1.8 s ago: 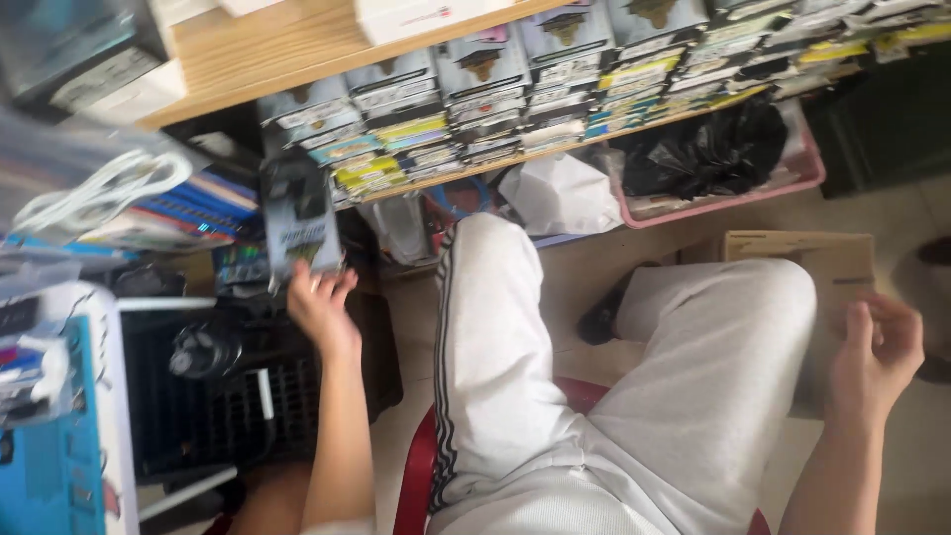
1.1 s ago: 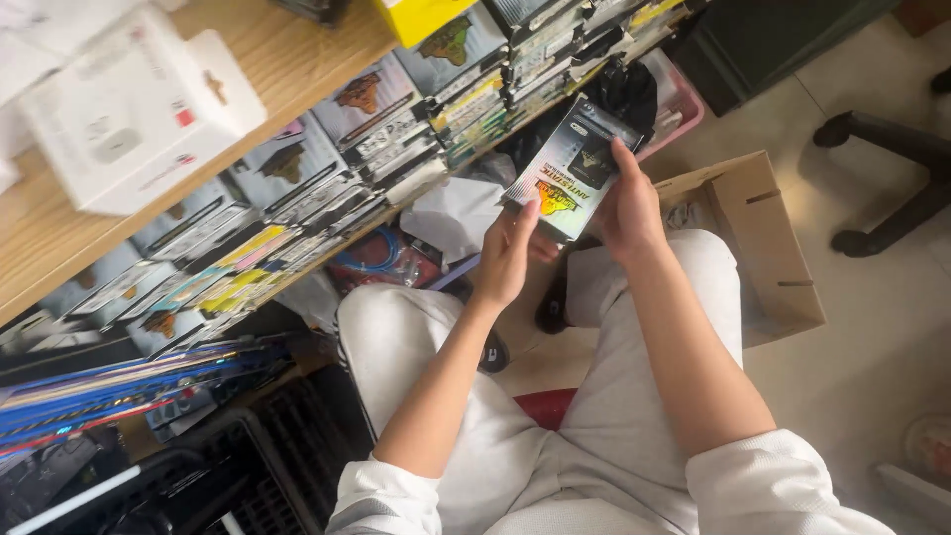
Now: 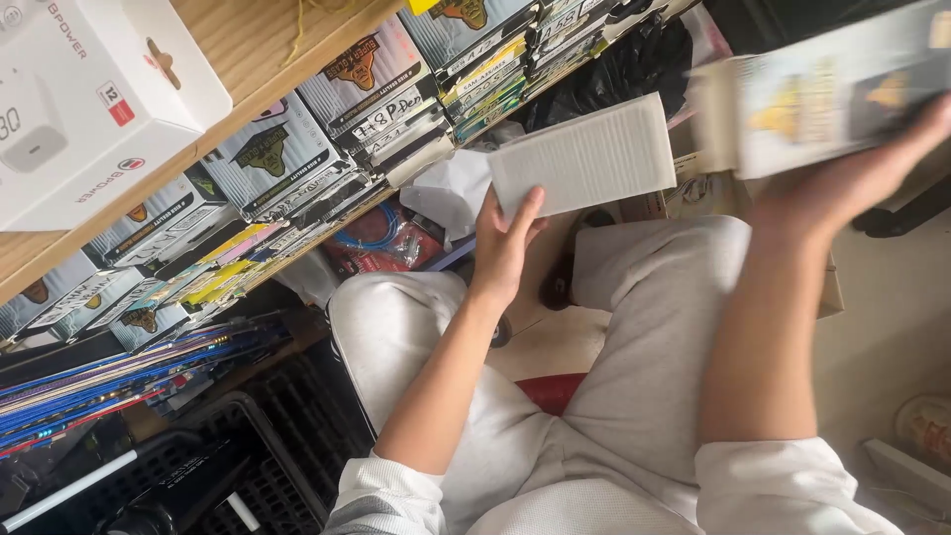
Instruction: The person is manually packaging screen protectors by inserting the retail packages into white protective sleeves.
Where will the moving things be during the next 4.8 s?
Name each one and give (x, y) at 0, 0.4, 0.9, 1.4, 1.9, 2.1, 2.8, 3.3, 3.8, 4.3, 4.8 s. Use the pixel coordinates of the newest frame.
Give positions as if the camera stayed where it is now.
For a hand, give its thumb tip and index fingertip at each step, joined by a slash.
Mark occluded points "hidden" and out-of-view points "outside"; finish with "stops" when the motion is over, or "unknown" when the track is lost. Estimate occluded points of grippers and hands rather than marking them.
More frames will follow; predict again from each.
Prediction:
printed screen protector retail box: (835, 98) (770, 212) (725, 224) hidden hidden hidden hidden hidden hidden hidden hidden
stack of white sleeves: (582, 158) (571, 202) (561, 256) (553, 247) (515, 221) (534, 217) (555, 275) (558, 277) (554, 282) stops
white protective sleeve: hidden hidden hidden (567, 251) (555, 232) (574, 201) (557, 192) (562, 199) (577, 198) (552, 193) (545, 213)
black screen protector with gold logo: hidden hidden hidden hidden hidden hidden hidden hidden (619, 116) (655, 100) (568, 142)
left hand: (537, 193)/(529, 173) (518, 188)/(540, 171) (573, 200)/(579, 195) (535, 187)/(574, 184) (524, 175)/(492, 209) (536, 186)/(524, 170) (553, 208)/(554, 226) (566, 209)/(556, 231) (565, 217)/(554, 234) (546, 202)/(552, 217) (545, 200)/(549, 222)
right hand: (944, 104)/(911, 27) (800, 219)/(778, 217) (834, 253)/(821, 242) (760, 172)/(751, 167) (541, 200)/(544, 162) (570, 158)/(571, 129) (598, 115)/(586, 126) (574, 149)/(580, 133) (626, 95)/(618, 100) (683, 79)/(679, 103) (578, 141)/(586, 70)

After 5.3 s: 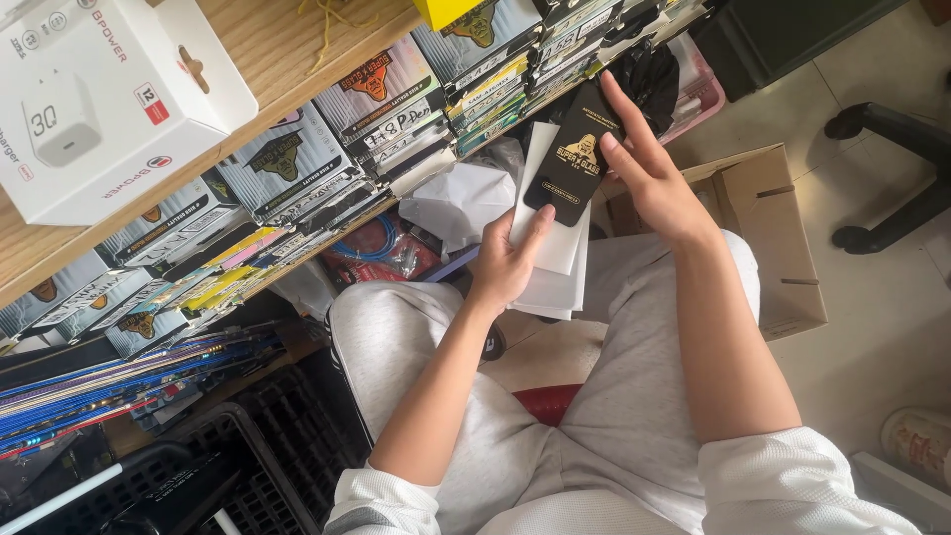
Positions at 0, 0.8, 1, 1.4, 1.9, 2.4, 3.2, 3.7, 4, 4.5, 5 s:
black screen protector with gold logo: (576, 152) (571, 150) (574, 153) (564, 148) (554, 143) (560, 146) (575, 153) stops
left hand: (548, 212)/(552, 226) (542, 203)/(549, 222) (549, 208)/(553, 227) (538, 196)/(547, 210) (529, 191)/(543, 203) (532, 197)/(543, 205) (548, 200)/(555, 222) (549, 207)/(559, 227) (550, 212)/(559, 217) (546, 211)/(558, 211) (547, 204)/(554, 224)
right hand: (597, 147)/(595, 82) (557, 227)/(523, 190) (592, 158)/(593, 88) (572, 224)/(539, 186) (572, 241)/(533, 204) (593, 177)/(569, 133) (596, 159)/(594, 94) (563, 208)/(529, 191) (589, 164)/(586, 100) (599, 150)/(602, 82) (603, 153)/(610, 80)

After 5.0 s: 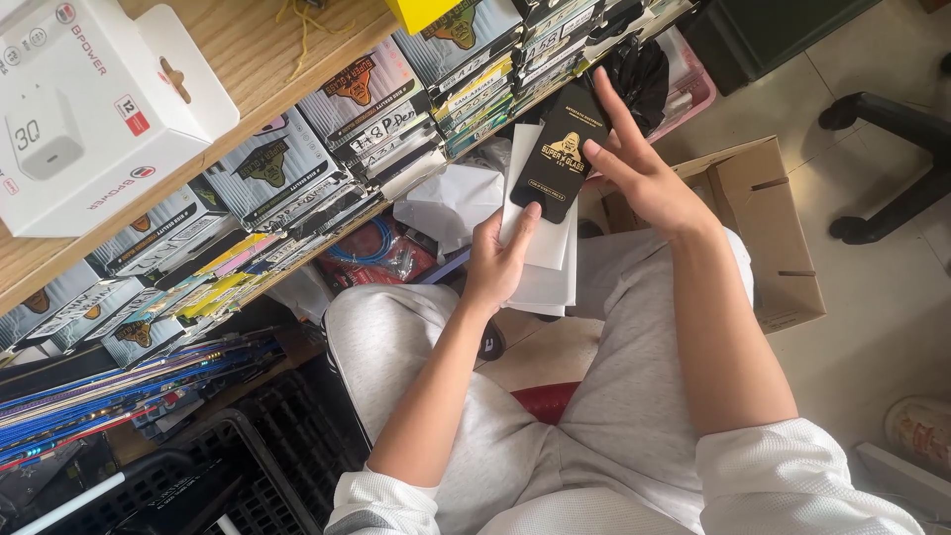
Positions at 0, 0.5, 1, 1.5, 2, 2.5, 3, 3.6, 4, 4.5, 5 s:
black screen protector with gold logo: (563, 150) (547, 145) (558, 149) (568, 151) (568, 155) (564, 154) (553, 148) (565, 153) (570, 157) (568, 156) (585, 151)
left hand: (537, 203)/(545, 222) (521, 192)/(536, 206) (528, 206)/(540, 197) (534, 209)/(547, 214) (534, 207)/(542, 228) (533, 205)/(542, 224) (524, 204)/(534, 224) (536, 204)/(546, 223) (540, 211)/(547, 233) (537, 211)/(547, 223) (552, 210)/(554, 219)
right hand: (590, 150)/(595, 78) (567, 233)/(529, 210) (591, 147)/(584, 86) (560, 200)/(527, 164) (552, 231)/(516, 193) (548, 230)/(512, 197) (557, 215)/(523, 176) (555, 208)/(529, 161) (582, 156)/(576, 88) (581, 153)/(572, 99) (581, 138)/(582, 129)

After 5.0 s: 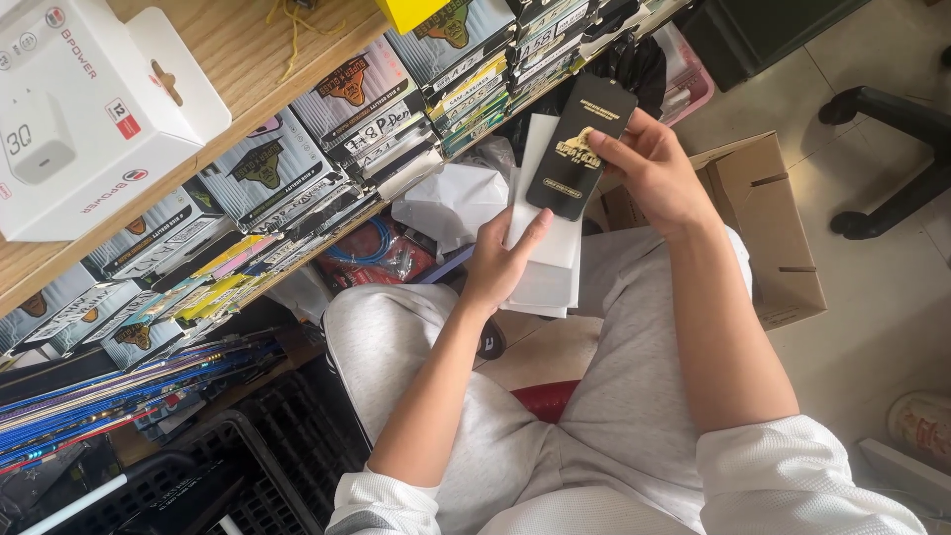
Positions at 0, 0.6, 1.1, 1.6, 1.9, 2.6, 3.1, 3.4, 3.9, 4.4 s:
stack of white sleeves: (545, 282) (514, 194) (515, 195) (516, 195) (509, 193) (539, 236) (563, 234) (567, 236) (562, 234) (542, 237)
white protective sleeve: (553, 232) (555, 250) (556, 251) (551, 257) (545, 254) (639, 165) (729, 220) (686, 241) (706, 245) hidden
black screen protector with gold logo: (581, 147) (617, 111) (590, 133) (570, 160) (539, 183) hidden hidden hidden hidden hidden
left hand: (549, 207)/(552, 216) (533, 208)/(537, 224) (534, 209)/(523, 240) (534, 212)/(538, 229) (527, 207)/(535, 224) (519, 197)/(546, 205) (550, 204)/(568, 212) (558, 205)/(574, 210) (554, 211)/(573, 207) (538, 217)/(545, 208)
right hand: (577, 134)/(579, 125) (639, 102)/(652, 111) (611, 119)/(600, 111) (591, 148)/(588, 106) (566, 191)/(551, 186) (700, 146)/(700, 118) (770, 220)/(774, 226) (714, 253)/(717, 253) (698, 251)/(707, 246) (624, 90)/(609, 100)

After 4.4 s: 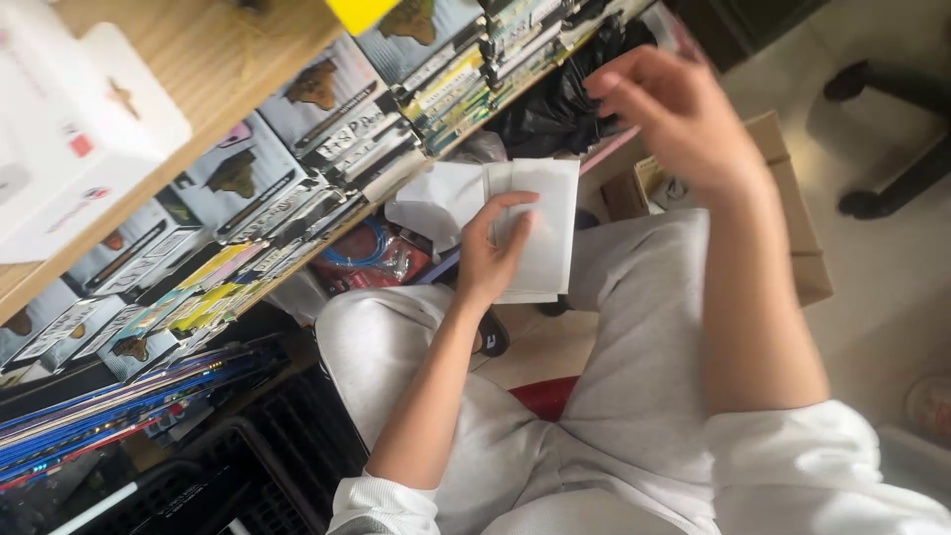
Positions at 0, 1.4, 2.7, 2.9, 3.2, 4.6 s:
stack of white sleeves: (535, 230) (528, 232) (528, 250) (524, 251) stops
left hand: (529, 211)/(537, 201) (527, 207)/(532, 207) (516, 207)/(529, 211) (510, 201)/(519, 224) (501, 192)/(513, 212) (501, 196)/(512, 216)
right hand: (609, 76)/(595, 88) (542, 147)/(539, 156) (557, 120)/(572, 63) (532, 154)/(521, 94) (504, 219)/(479, 198) (537, 189)/(513, 140)

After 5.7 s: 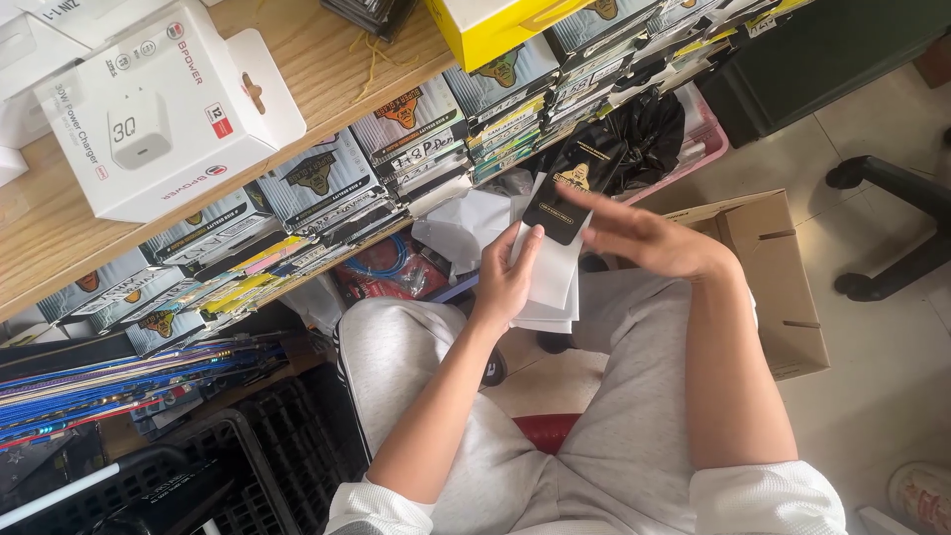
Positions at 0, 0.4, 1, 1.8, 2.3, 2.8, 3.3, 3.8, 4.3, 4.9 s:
black screen protector with gold logo: (574, 180) (569, 175) (573, 179) (571, 179) (574, 178) (583, 183) (598, 193) (592, 190) (581, 184) (573, 181)
left hand: (541, 227)/(549, 241) (538, 225)/(547, 236) (539, 227)/(549, 241) (537, 229)/(546, 243) (540, 226)/(550, 240) (549, 232)/(558, 244) (559, 235)/(565, 253) (552, 231)/(559, 246) (547, 228)/(555, 242) (539, 229)/(549, 242)
right hand: (581, 231)/(555, 184) (581, 244)/(549, 235) (583, 225)/(567, 168) (582, 239)/(557, 187) (601, 204)/(577, 172) (565, 258)/(541, 198) (623, 176)/(630, 111) (566, 251)/(536, 214) (575, 243)/(550, 189) (606, 196)/(613, 115)

